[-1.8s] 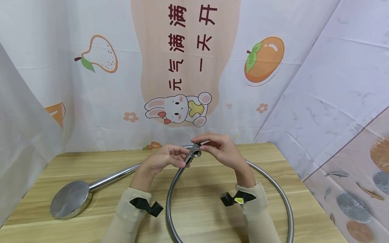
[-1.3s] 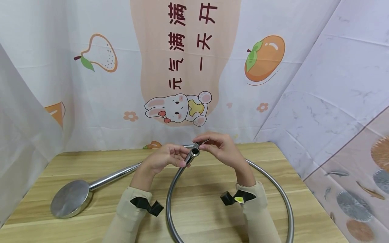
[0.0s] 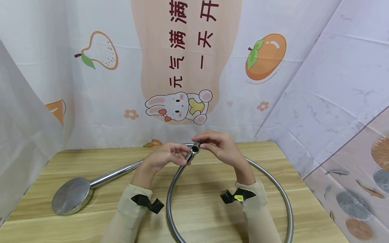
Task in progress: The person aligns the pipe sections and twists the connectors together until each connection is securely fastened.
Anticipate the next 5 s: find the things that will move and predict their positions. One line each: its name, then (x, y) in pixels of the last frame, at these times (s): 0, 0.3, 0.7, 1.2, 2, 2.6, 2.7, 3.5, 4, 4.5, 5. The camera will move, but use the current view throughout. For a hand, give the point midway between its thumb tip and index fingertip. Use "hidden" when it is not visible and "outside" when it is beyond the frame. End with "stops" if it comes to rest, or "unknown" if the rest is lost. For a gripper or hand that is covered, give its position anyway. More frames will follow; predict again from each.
left hand: (188, 159) (189, 159) (189, 159) (189, 158) (191, 159) (192, 158) (192, 158) (195, 155) (194, 154) (196, 153) (192, 158)

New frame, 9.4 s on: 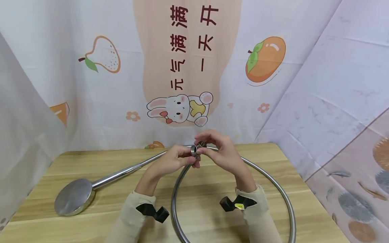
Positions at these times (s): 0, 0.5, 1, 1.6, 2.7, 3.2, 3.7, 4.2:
flexible metal shower hose: (174, 205) (172, 204) (174, 204) (174, 206) (173, 204) (174, 205) (163, 203) hidden
small metal angle valve: (196, 148) (195, 150) (196, 149) (194, 149) (196, 146) (196, 146) (190, 140) hidden
left hand: (197, 161) (196, 162) (195, 162) (194, 163) (196, 160) (196, 161) (186, 152) unknown
right hand: (194, 146) (195, 149) (195, 148) (193, 148) (195, 145) (196, 144) (191, 138) unknown

